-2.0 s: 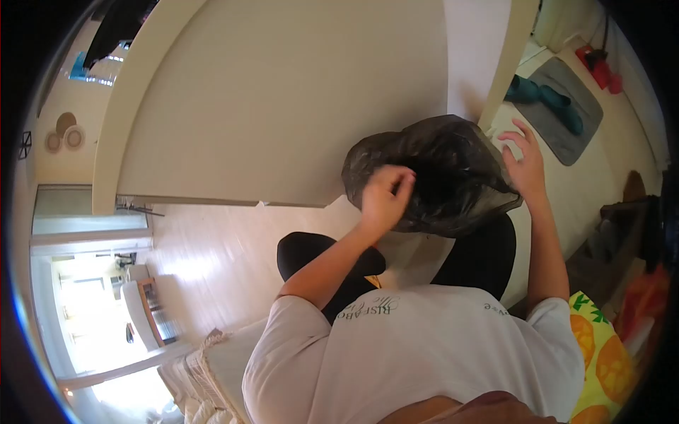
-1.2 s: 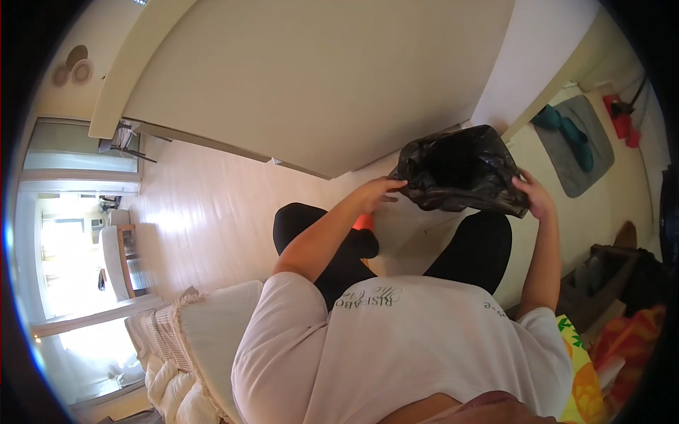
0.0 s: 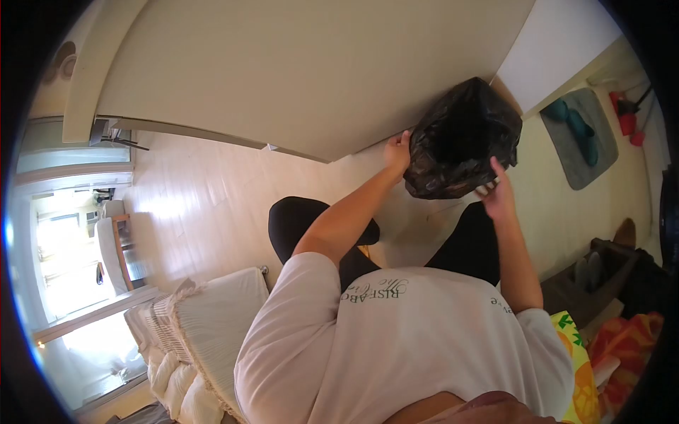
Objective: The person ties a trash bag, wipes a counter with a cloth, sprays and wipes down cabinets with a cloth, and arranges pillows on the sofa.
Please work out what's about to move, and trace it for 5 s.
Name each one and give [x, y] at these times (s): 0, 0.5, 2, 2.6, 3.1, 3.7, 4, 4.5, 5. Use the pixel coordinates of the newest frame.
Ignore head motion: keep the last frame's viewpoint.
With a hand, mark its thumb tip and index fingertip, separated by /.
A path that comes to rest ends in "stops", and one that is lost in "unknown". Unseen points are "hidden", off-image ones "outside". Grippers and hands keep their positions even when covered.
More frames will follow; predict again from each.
left hand: [408, 132]/[406, 139] [401, 150]/[398, 157] [399, 174]/[406, 164] [414, 163]/[418, 173] [416, 165]/[427, 172] [425, 176]/[430, 180] [426, 178]/[431, 184] [427, 173]/[433, 178] [427, 170]/[429, 174]
right hand: [493, 162]/[489, 163] [460, 210]/[454, 206] [429, 185]/[423, 175] [436, 190]/[431, 186] [429, 191]/[427, 188] [426, 187]/[423, 180] [429, 189]/[424, 184] [438, 201]/[435, 196] [434, 196]/[434, 192]

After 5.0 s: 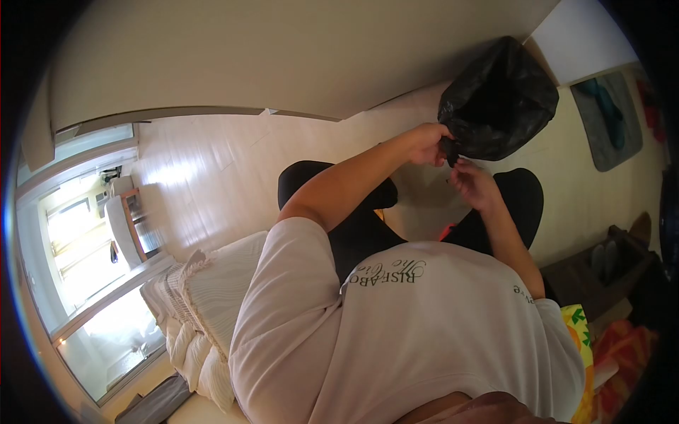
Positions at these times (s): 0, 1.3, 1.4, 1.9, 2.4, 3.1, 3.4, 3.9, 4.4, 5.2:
black plastic trash bag: [498, 101] [495, 101] [495, 102] [494, 102] [495, 104] [491, 113] [488, 118] [491, 115] stops
left hand: [453, 135]/[454, 140] [453, 136]/[452, 140] [453, 139]/[453, 143] [445, 134]/[442, 142] [452, 147]/[435, 146] [465, 86]/[456, 76] [453, 98]/[443, 89] [453, 155]/[449, 154] [445, 165]/[440, 161] [450, 149]/[456, 155]
right hand: [459, 165]/[459, 161] [466, 144]/[459, 141] [462, 151]/[455, 148] [464, 153]/[461, 155] [475, 159]/[469, 156] [514, 107]/[515, 103] [511, 86]/[517, 69] [469, 176]/[462, 176] [474, 176]/[467, 170] [453, 169]/[443, 165]

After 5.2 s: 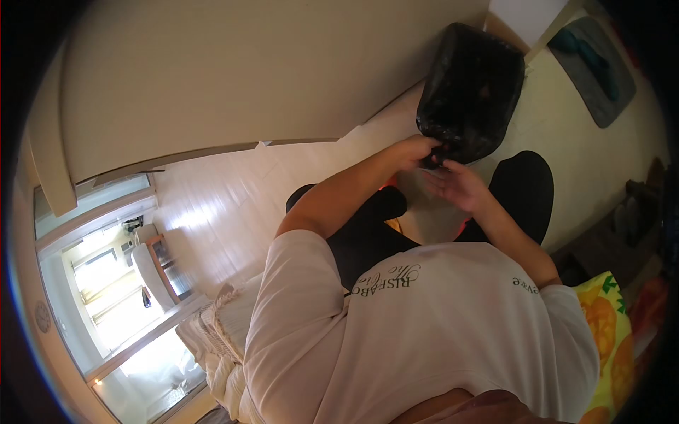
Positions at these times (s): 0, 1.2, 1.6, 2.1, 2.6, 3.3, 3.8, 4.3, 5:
left hand: [440, 142]/[448, 147] [442, 144]/[444, 154] [448, 145]/[458, 156] [449, 144]/[463, 150] [449, 142]/[450, 144] [445, 144]/[444, 151] stops
right hand: [445, 161]/[434, 160] [461, 175]/[464, 168] [452, 169]/[452, 162] [439, 164]/[433, 164] [460, 166]/[451, 169] [455, 156]/[450, 153] [449, 151]/[442, 149] [454, 148]/[448, 145] [452, 147]/[451, 143]

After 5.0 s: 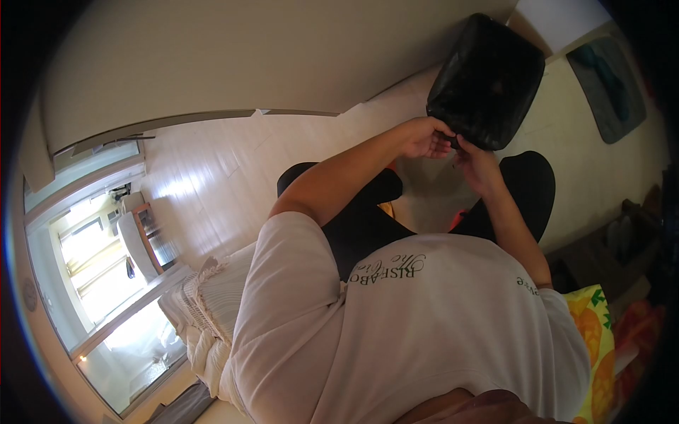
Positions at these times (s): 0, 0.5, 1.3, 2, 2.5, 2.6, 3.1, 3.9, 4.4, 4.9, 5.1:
left hand: [453, 132]/[450, 138] [456, 136]/[455, 139] [456, 138]/[453, 139] [455, 139]/[454, 134] [446, 136]/[453, 137] [449, 136]/[455, 136] [448, 127]/[449, 123] [453, 140]/[452, 139] [454, 149]/[449, 144] stops
right hand: [462, 137]/[462, 132] [464, 139]/[456, 136] [465, 147]/[462, 147] [459, 160]/[465, 151] [465, 147]/[464, 144] [465, 146]/[464, 143] [487, 151]/[485, 149] [470, 154]/[465, 156] [468, 150]/[464, 150] [465, 147]/[460, 150] [462, 146]/[459, 146]

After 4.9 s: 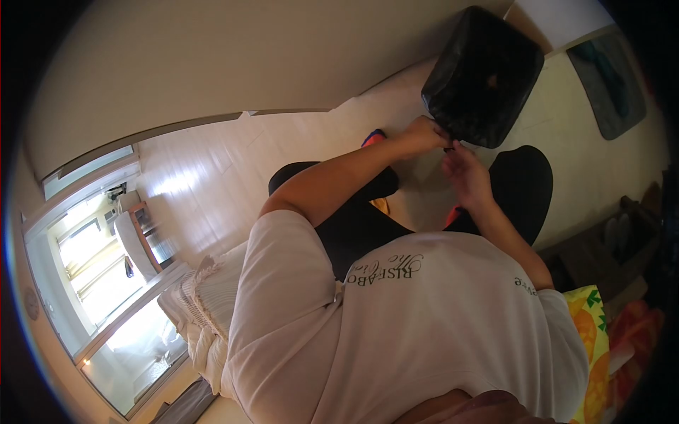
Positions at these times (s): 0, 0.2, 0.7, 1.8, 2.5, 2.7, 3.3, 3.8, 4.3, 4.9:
left hand: [451, 146]/[445, 142] [447, 146]/[443, 139] [455, 139]/[453, 136] [452, 138]/[449, 137] [451, 134]/[449, 134] [448, 138]/[448, 135] [445, 142]/[446, 135] [445, 133]/[446, 126] [444, 141]/[446, 132] [447, 137]/[448, 135]

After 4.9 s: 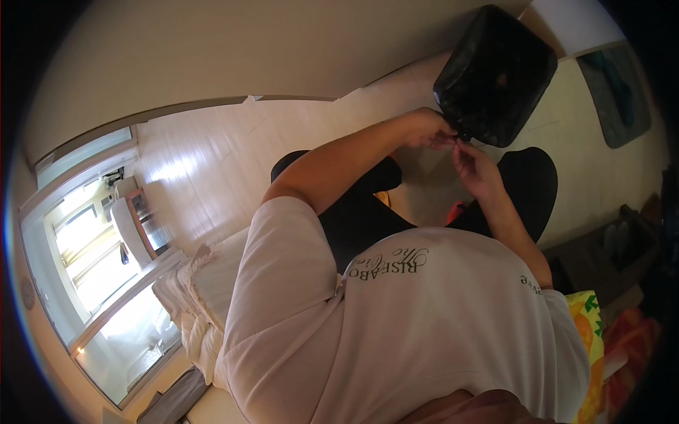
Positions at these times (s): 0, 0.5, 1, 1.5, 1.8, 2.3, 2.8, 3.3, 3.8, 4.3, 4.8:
right hand: [462, 143]/[459, 140] [466, 143]/[462, 141] [468, 143]/[464, 138] [464, 144]/[459, 142] [463, 144]/[459, 143] [468, 140]/[464, 137] [467, 140]/[473, 137] stops

